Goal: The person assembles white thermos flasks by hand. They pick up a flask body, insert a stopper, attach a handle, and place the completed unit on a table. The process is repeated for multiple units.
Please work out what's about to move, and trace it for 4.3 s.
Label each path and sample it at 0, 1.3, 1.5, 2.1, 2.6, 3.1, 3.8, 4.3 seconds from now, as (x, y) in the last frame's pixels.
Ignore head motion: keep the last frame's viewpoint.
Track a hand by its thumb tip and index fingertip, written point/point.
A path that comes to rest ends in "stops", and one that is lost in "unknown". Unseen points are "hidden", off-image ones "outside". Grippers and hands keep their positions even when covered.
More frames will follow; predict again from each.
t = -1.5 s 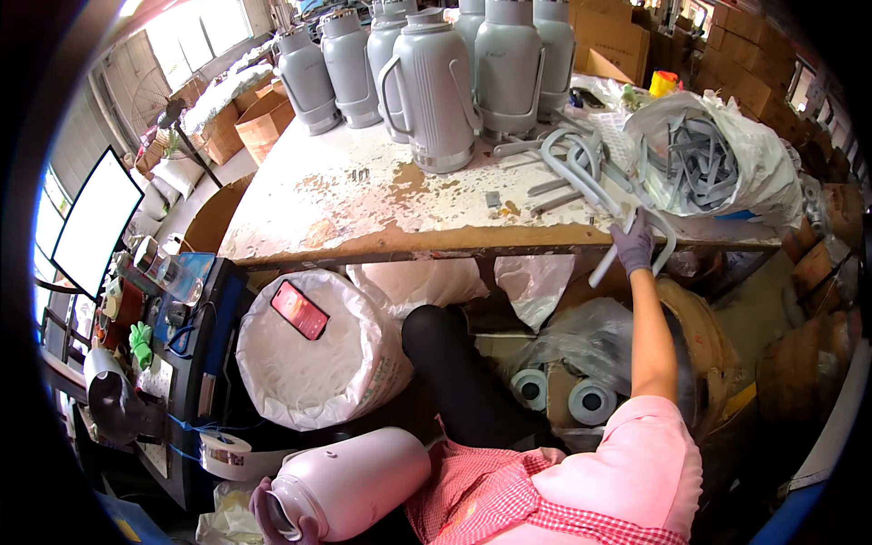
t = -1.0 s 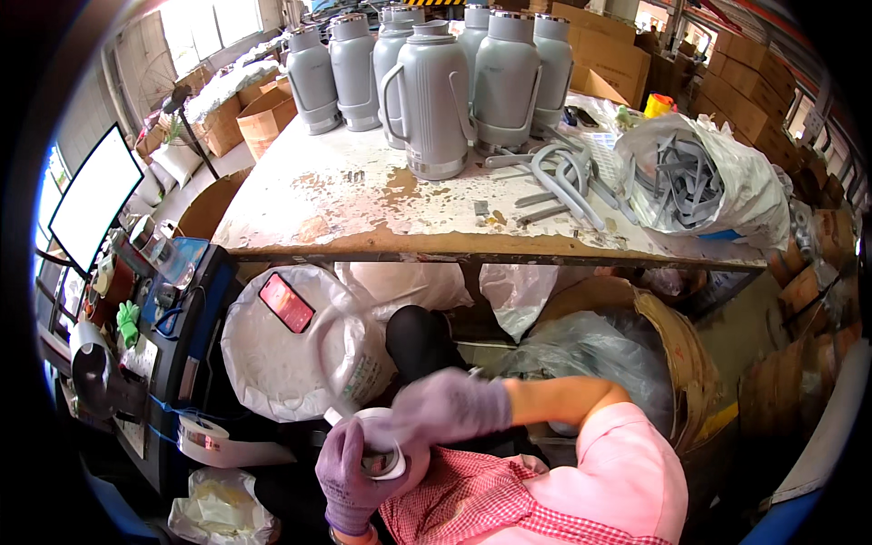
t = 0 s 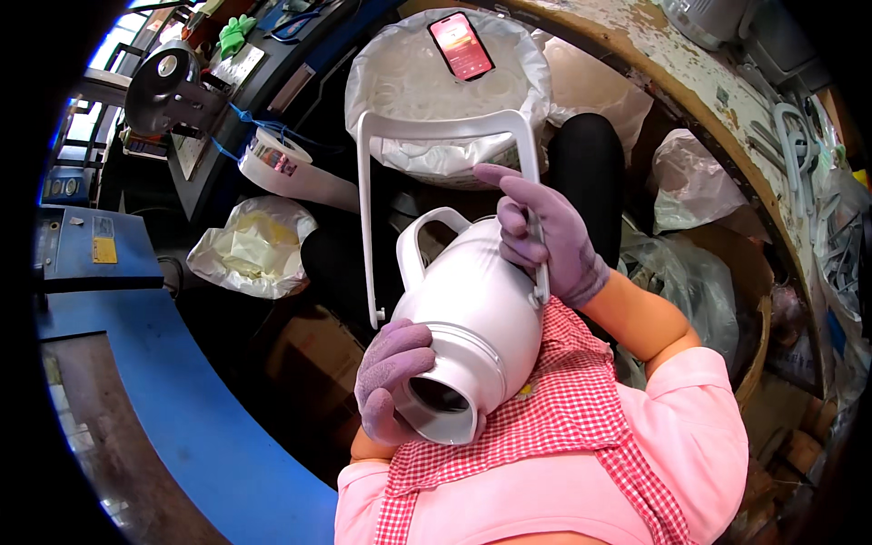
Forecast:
white thermos flask body: (470, 327) (537, 315) (535, 314) (539, 307) (492, 234) (527, 245) (362, 212) (447, 249)
grey U-shaped carry handle: (443, 127) (513, 131) (518, 132) (493, 135) (309, 383) (342, 333) (277, 390) (285, 373)
round flask base with threaded metal ring: (646, 333) (646, 333) (646, 333) (646, 333) (646, 333) (633, 334) (563, 316) (634, 172)
left hand: (495, 413)/(390, 381) (468, 280)/(495, 276) (475, 298)/(490, 276) (471, 300)/(477, 277) (386, 298)/(317, 228) (325, 268)/(333, 240) (279, 322)/(254, 308) (349, 300)/(322, 279)
right hand: (511, 184)/(481, 180) (614, 199)/(556, 180) (619, 202)/(562, 180) (621, 204)/(559, 174) (511, 339)/(521, 286) (639, 340)/(662, 334) (585, 370)/(573, 317) (619, 264)/(646, 184)

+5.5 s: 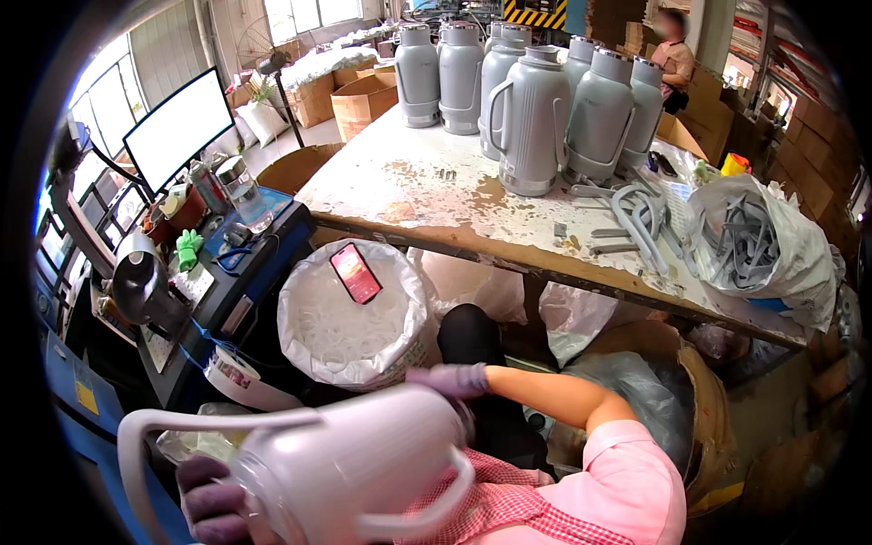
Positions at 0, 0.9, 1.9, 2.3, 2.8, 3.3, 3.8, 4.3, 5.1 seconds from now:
white thermos flask body: (347, 461) (435, 258) (447, 103) stops
grey U-shaped carry handle: (134, 456) (526, 218) (422, 105) stops
round flask base with threaded metal ring: (456, 416) (439, 409) (450, 152) stops
left hand: (246, 522)/(212, 487) (430, 475)/(395, 402) (318, 453)/(312, 425) (253, 463)/(269, 433) (256, 443)/(275, 418) (268, 430)/(291, 412) (265, 439)/(286, 416) (264, 445)/(283, 424) (270, 433)/(289, 415)
right hand: (414, 384)/(413, 386) (538, 235)/(476, 239) (527, 336)/(522, 353) (557, 392)/(550, 399) (516, 431)/(519, 429) (519, 425)/(524, 421) (515, 431)/(526, 424) (527, 427)/(533, 422) (531, 398)/(530, 402)

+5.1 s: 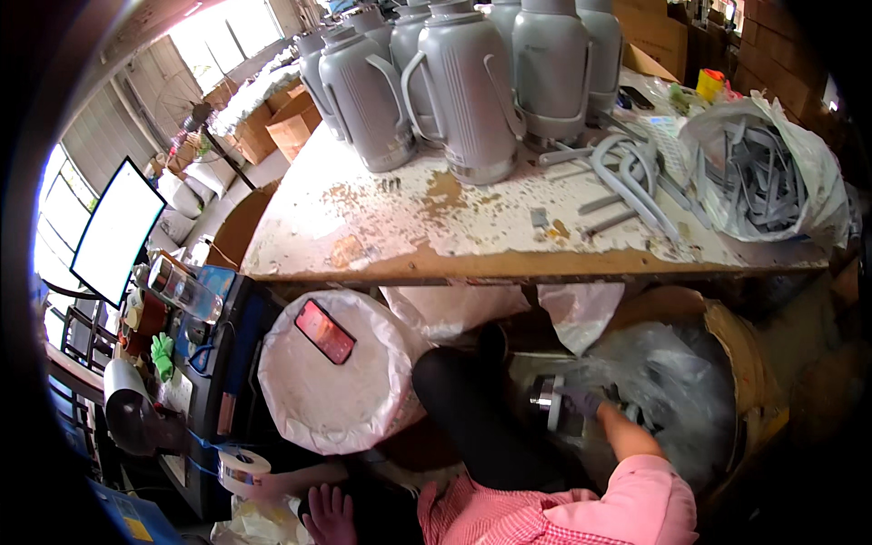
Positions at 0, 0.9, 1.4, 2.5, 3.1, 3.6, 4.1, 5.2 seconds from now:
white thermos flask body: hidden outside outside outside outside (394, 538) outside (353, 529)
thin plastic strip: hidden hidden hidden hidden hidden (295, 490) (175, 212) hidden
left hand: (300, 513)/(312, 489) outside outside outside outside/(323, 490) (342, 542)/(319, 493) outside/(281, 544) (387, 543)/(325, 520)
right hand: (555, 394)/(556, 396) (603, 372)/(602, 361) (504, 359)/(489, 344) (432, 508)/(399, 505) outside/(348, 544) (233, 417)/(237, 422) (199, 275)/(183, 237) (331, 385)/(325, 370)

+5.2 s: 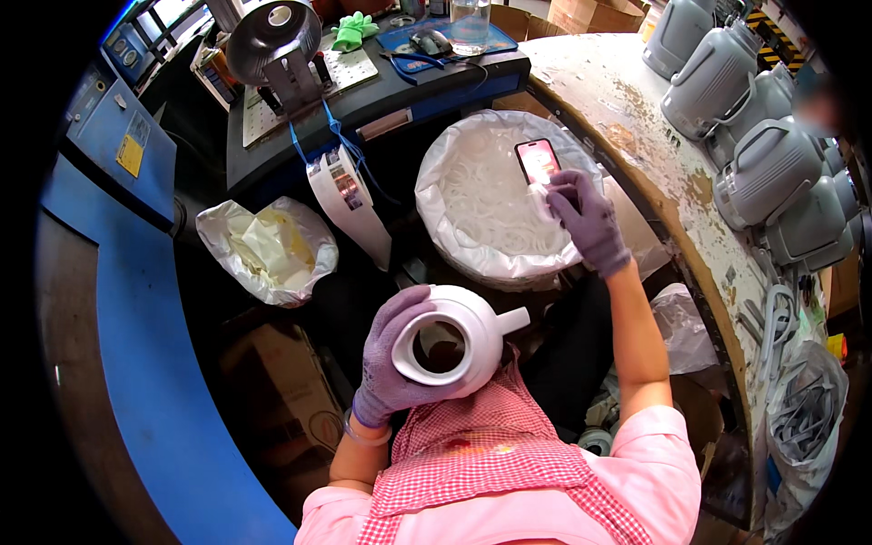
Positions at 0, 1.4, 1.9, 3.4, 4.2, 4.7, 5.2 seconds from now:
white thermos flask body: (456, 341) (467, 347) (454, 340) (442, 246) (447, 260) stops
small printed sticker label: hidden hidden hidden (360, 285) (465, 180) stops
translucent sealing ring: (544, 203) (484, 375) hidden hidden hidden hidden hidden
left hand: (471, 379)/(438, 309) (497, 368)/(469, 321) (468, 427)/(432, 428) (459, 354)/(395, 312) stops
right hand: (546, 206)/(549, 190) (511, 408)/(482, 387) (538, 278)/(522, 262) (406, 283)/(403, 275) (496, 178)/(496, 183) (496, 178)/(497, 184) (487, 181)/(500, 185)

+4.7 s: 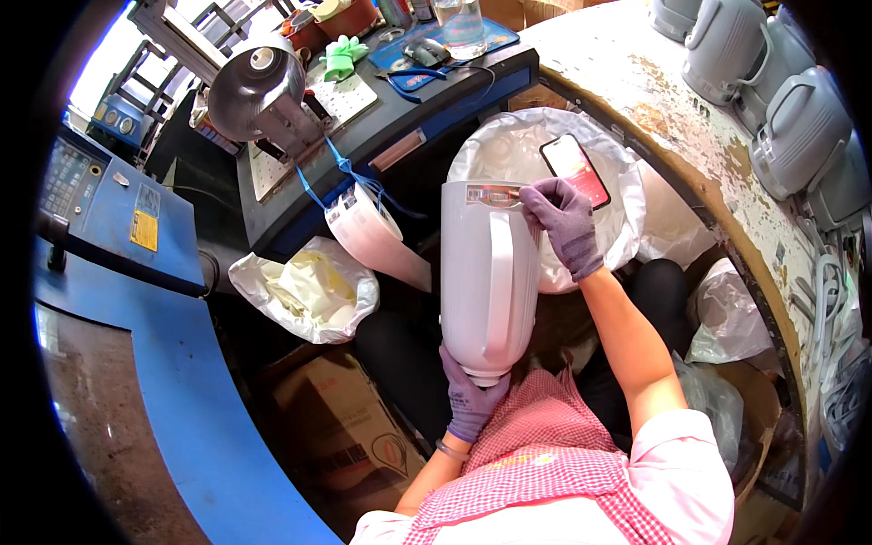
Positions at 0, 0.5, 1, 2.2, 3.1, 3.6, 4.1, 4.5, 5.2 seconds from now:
white thermos flask body: (488, 279) (487, 278) (499, 278) outside (261, 81) stops
white thermos flask body: (255, 91) (255, 91) (255, 91) (193, 116) (377, 297) (515, 392) (545, 385) (534, 385) (603, 473)
left hand: (508, 375)/(443, 344) (508, 374)/(441, 343) (506, 370)/(448, 341) (199, 154)/(201, 149) (377, 444)/(357, 384) (415, 305)/(427, 243) (426, 402)/(393, 284) (444, 399)/(397, 329) (555, 475)/(547, 453)
right hand: (525, 191)/(527, 195) (517, 194)/(531, 194) (493, 189)/(507, 175) (389, 14)/(393, 22) (444, 270)/(417, 230) (699, 304)/(708, 274) (820, 303)/(826, 309) unknown

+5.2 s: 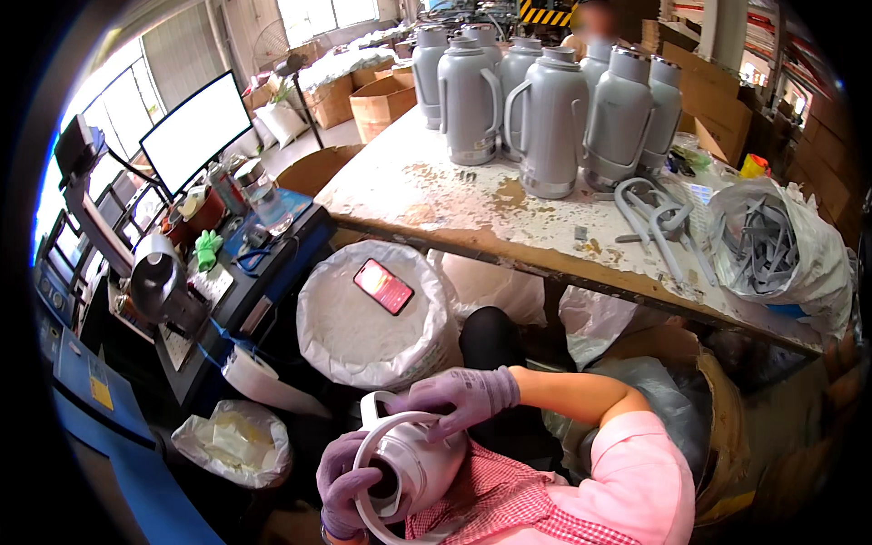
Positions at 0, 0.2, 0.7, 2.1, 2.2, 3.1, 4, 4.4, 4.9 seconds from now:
white thermos flask body: (413, 463) (387, 456) (372, 465) (428, 467) (407, 451) (405, 446) (364, 450) (409, 448) (363, 411)
grey U-shaped carry handle: (371, 456) (381, 286) (371, 330) (380, 348) (383, 317) (280, 511) outside (293, 521) (235, 512)
round flask base with threaded metal ring: hidden hidden hidden hidden hidden hidden (476, 372) (498, 386) (497, 347)
left hand: (418, 493)/(373, 467) (383, 498)/(292, 459) (404, 514)/(306, 492) (353, 451)/(349, 422) (385, 505)/(310, 432) (289, 450)/(301, 440) (295, 500)/(276, 485) (340, 480)/(321, 463) (273, 471)/(250, 451)
right hand: (430, 438)/(400, 408) (455, 327)/(415, 329) (429, 326)/(409, 351) (452, 350)/(419, 368) (461, 351)/(424, 352) (597, 459)/(609, 436) (521, 379)/(494, 360) (509, 410)/(509, 389) (542, 418)/(490, 351)

